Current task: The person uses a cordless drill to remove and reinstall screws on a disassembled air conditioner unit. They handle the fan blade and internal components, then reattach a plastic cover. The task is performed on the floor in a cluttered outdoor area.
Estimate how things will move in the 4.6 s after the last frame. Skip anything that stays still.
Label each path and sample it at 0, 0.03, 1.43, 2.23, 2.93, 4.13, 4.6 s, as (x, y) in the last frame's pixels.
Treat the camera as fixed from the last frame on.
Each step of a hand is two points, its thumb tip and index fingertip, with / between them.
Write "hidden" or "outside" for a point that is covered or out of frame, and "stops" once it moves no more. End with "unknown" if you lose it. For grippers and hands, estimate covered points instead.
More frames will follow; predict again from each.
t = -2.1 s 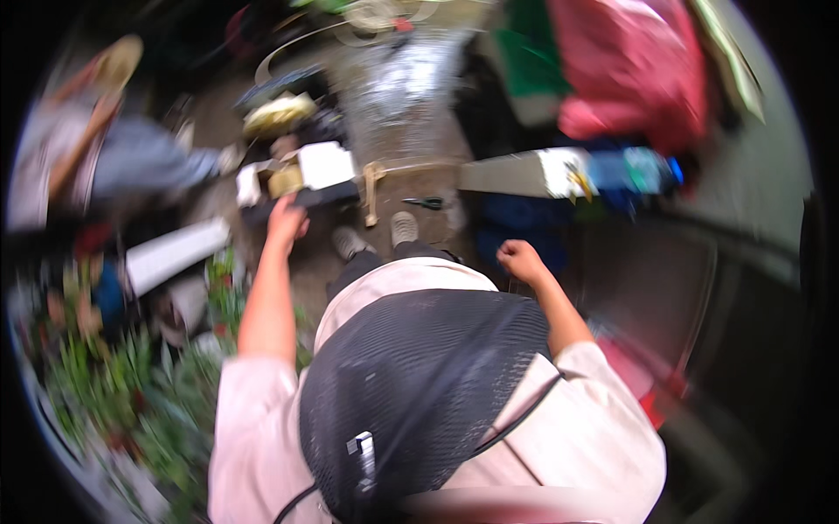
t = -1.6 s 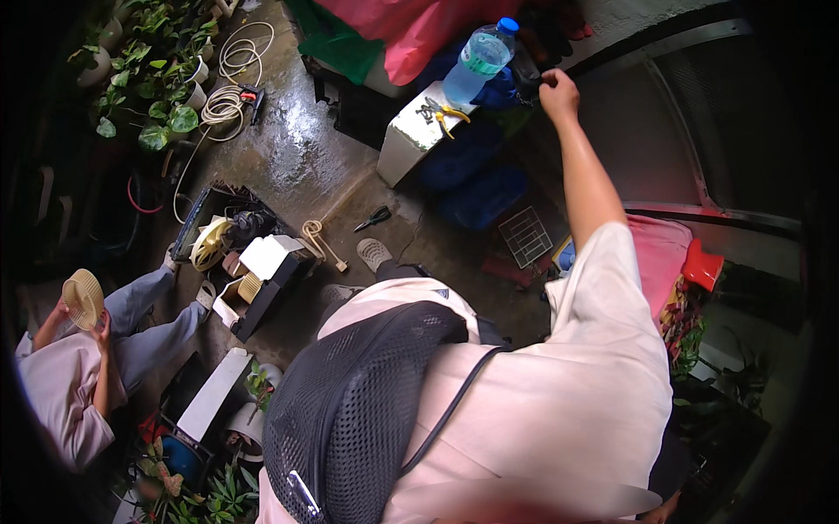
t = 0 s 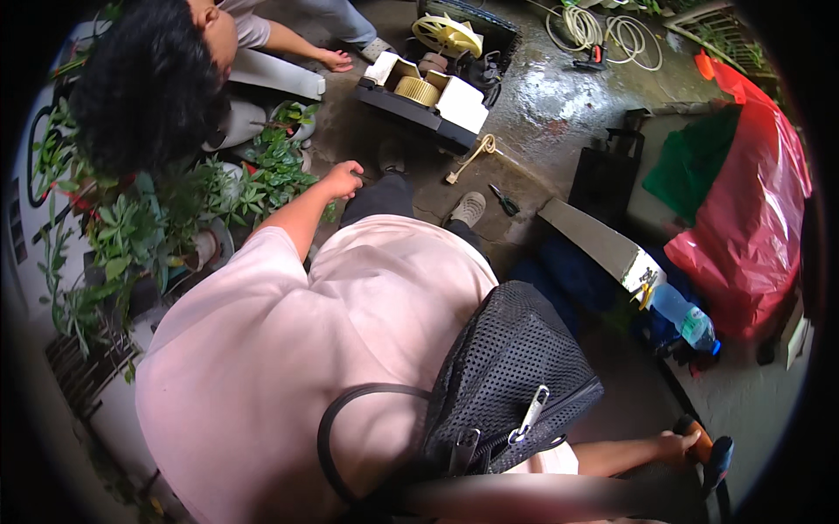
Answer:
blue and orange cordless drill: (711, 456) (709, 459) (523, 67) (533, 90) (535, 87) (553, 80) (561, 67)
left hand: (360, 186)/(362, 174) (359, 186)/(361, 174) (435, 72)/(437, 61) (438, 76)/(439, 63) (407, 49)/(406, 42) (421, 44)/(415, 28) (422, 39)/(422, 25)
right hand: (703, 429)/(703, 439) (700, 436)/(699, 446) (509, 79)/(505, 75) (524, 100)/(510, 94) (533, 102)/(521, 91) (547, 89)/(533, 83) (559, 76)/(545, 69)

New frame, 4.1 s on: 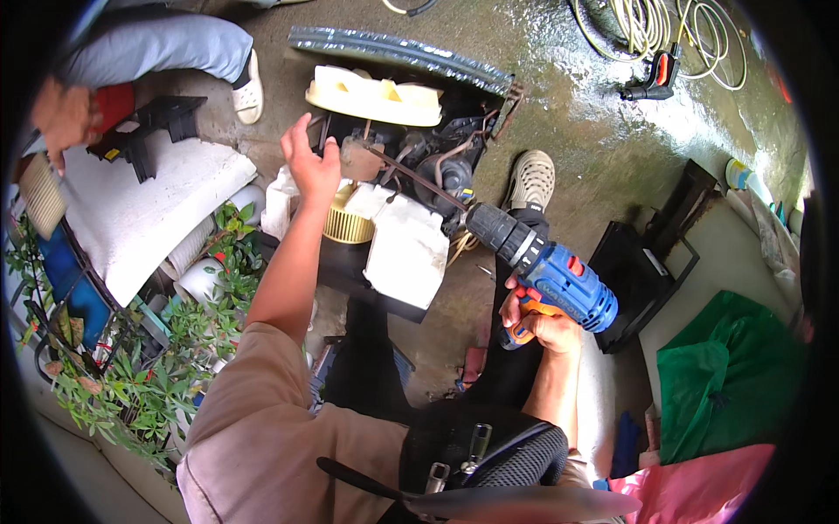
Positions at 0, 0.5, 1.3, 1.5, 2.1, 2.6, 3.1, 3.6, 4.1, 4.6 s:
blue and orange cordless drill: (553, 280) (582, 247) (548, 277) (557, 279) (540, 277) (509, 279) (519, 280) (533, 283) (525, 280) (524, 296)
left hand: (329, 142)/(307, 116) (331, 123)/(322, 96) (369, 104)/(364, 95) (358, 91)/(363, 79) (295, 105)/(298, 100) (347, 115)/(347, 97) unknown
right hand: (525, 330)/(514, 280) (558, 307)/(545, 257) (521, 327)/(514, 278) (529, 331)/(524, 281) (510, 332)/(508, 285) (479, 328)/(482, 284) (485, 327)/(483, 280) (504, 322)/(500, 290) (496, 329)/(491, 293) (500, 343)/(489, 303)

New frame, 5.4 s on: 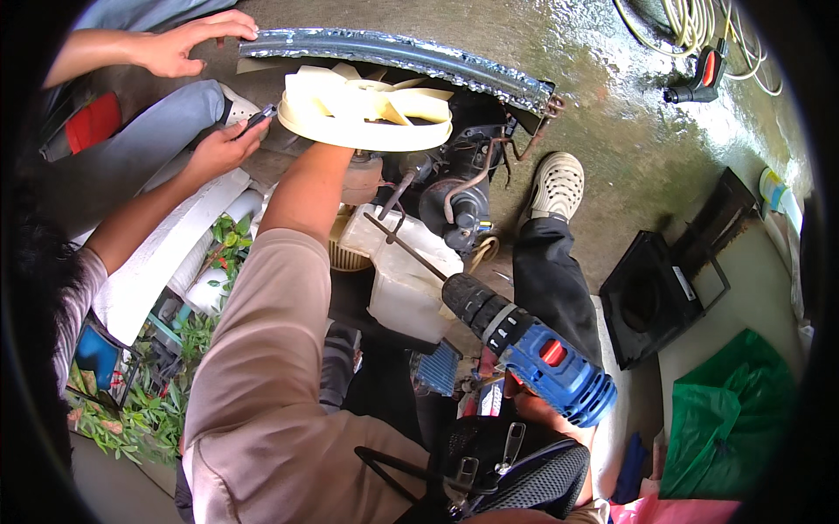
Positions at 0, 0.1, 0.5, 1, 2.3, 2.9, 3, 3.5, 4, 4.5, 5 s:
blue and orange cordless drill: (540, 359) (540, 359) (540, 355) (521, 348) (534, 344) (513, 347) (516, 349) (525, 348) (523, 347) (528, 349) (531, 350)
right hand: (512, 390)/(507, 366) (510, 389)/(506, 366) (514, 394)/(510, 375) (497, 397)/(493, 374) (506, 398)/(503, 371) (491, 394)/(489, 373) (496, 400)/(494, 375) (500, 401)/(500, 375) (499, 399)/(499, 377) (504, 400)/(504, 374) (509, 401)/(507, 376)

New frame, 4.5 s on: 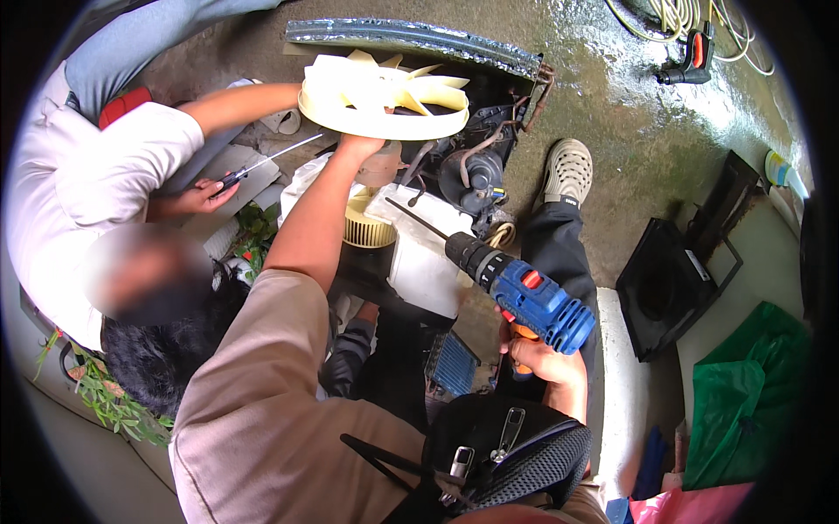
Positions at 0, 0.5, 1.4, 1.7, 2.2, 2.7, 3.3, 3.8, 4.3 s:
blue and orange cordless drill: (527, 296) (530, 296) (532, 305) (533, 306) (532, 310) (489, 289) (466, 261) (474, 262) (476, 266)
cream fan blade with motor: (384, 97) (389, 96) (398, 83) (397, 83) (414, 83) (366, 106) stops
black curved motor bracket: hidden hidden (225, 123) (225, 123) (225, 123) (225, 123) hidden hidden (142, 158)
left hand: (386, 102)/(382, 103) (388, 100)/(383, 104) (399, 100)/(388, 83) (412, 118)/(395, 114) (419, 121)/(396, 110) (200, 241)/(203, 220) (72, 153)/(92, 128) (95, 127)/(110, 128) (148, 184)/(147, 206)
right hand: (505, 350)/(504, 322) (510, 351)/(506, 323) (511, 356)/(506, 330) (511, 358)/(505, 332) (508, 360)/(501, 318) (473, 335)/(465, 302) (455, 304)/(443, 273) stops

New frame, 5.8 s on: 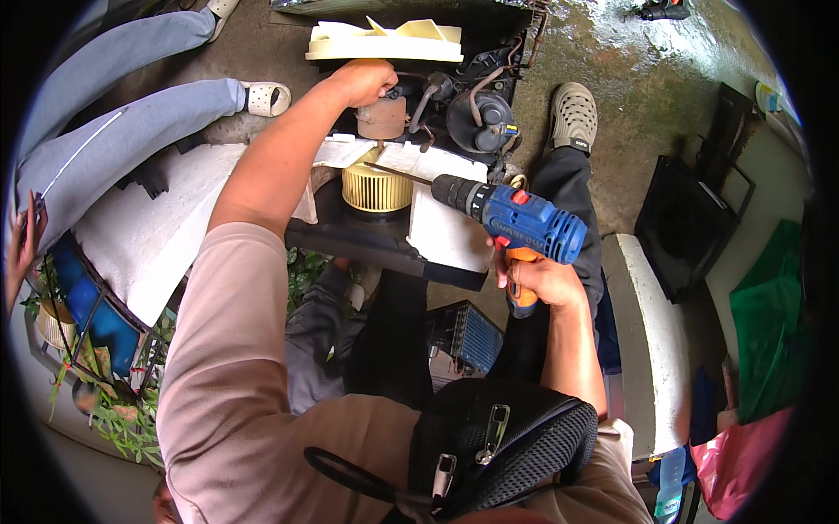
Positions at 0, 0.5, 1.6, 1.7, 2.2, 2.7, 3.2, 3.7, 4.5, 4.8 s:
blue and orange cordless drill: (524, 223) (526, 223) (528, 234) (528, 231) (518, 231) (530, 228) (534, 230) (550, 224) (550, 223) (535, 231)
black curved motor bracket: (392, 93) (391, 91) (402, 87) (405, 83) (401, 70) (368, 72) hidden hidden hidden (394, 91)
left hand: (378, 89)/(375, 87) (375, 94)/(378, 91) (379, 86)/(385, 82) (383, 86)/(386, 81) (364, 79)/(371, 74) (337, 88)/(345, 68) (416, 121)/(368, 104) (405, 127)/(371, 108) (381, 104)/(358, 92) (375, 92)/(383, 86)
right hand: (510, 275)/(492, 240) (513, 274)/(494, 241) (521, 288)/(500, 252) (519, 287)/(498, 252) (506, 286)/(491, 248) (517, 287)/(497, 248) (520, 287)/(502, 249) (540, 293)/(518, 238) (538, 279)/(522, 238) (523, 283)/(508, 249)

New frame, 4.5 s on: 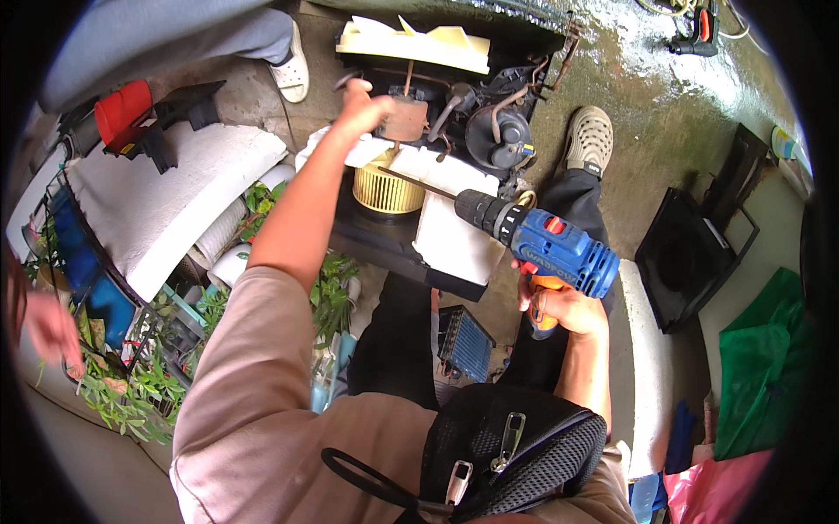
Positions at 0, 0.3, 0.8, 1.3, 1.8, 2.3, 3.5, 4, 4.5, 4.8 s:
blue and orange cordless drill: (553, 249) (536, 253) (536, 255) (545, 252) (521, 369) (444, 444) (333, 473) outside outside outside
small screw: hidden hidden hidden hidden hidden hidden (608, 505) outside hidden hidden
left hand: (396, 104)/(373, 89) (391, 92)/(399, 87) (396, 89)/(399, 86) (410, 91)/(402, 79) (402, 252)/(413, 226) (388, 450)/(406, 439) (287, 477)/(289, 430) outside outside/(379, 523) outside
right hand: (535, 301)/(524, 260) (520, 302)/(508, 268) (513, 301)/(506, 273) (522, 295)/(517, 269) (493, 404)/(487, 383) (618, 460)/(627, 455) (599, 505)/(605, 505) outside outside/(430, 516) outside/(416, 520)

